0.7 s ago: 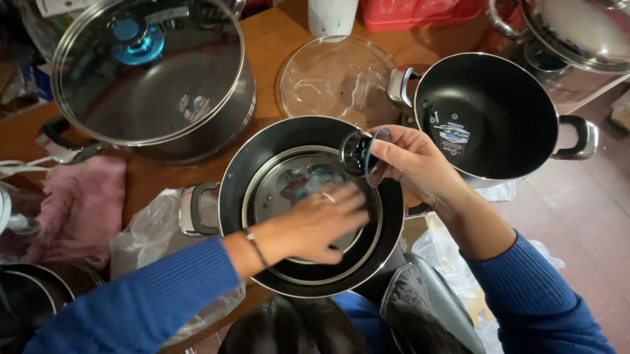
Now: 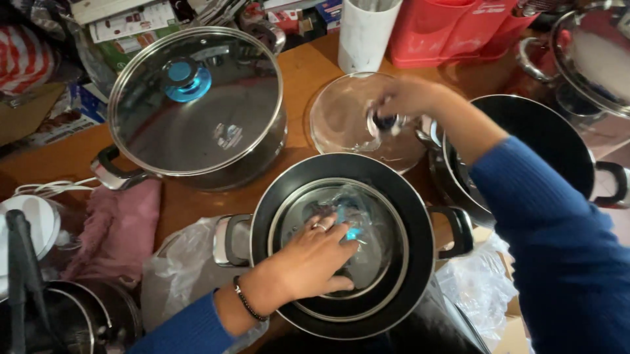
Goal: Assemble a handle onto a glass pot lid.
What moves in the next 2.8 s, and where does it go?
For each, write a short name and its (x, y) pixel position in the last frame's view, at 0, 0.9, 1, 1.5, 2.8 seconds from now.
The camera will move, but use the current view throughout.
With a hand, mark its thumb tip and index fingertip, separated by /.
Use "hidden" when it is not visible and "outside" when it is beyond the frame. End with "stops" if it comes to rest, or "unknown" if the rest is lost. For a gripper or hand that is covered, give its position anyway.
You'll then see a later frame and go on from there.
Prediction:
black and chrome lid knob with blue top: (385, 120) (355, 141) stops
blue knob in clear plastic bag: (345, 220) (331, 230) (333, 224) (338, 234) (339, 241)
left hand: (350, 285)/(350, 249) (282, 285)/(282, 266) (282, 285)/(280, 269) (296, 340)/(244, 295) (329, 296)/(327, 250)
right hand: (378, 114)/(369, 106) (358, 304)/(323, 276) (349, 291)/(313, 250) (317, 223)/(328, 182) (315, 219)/(324, 198)

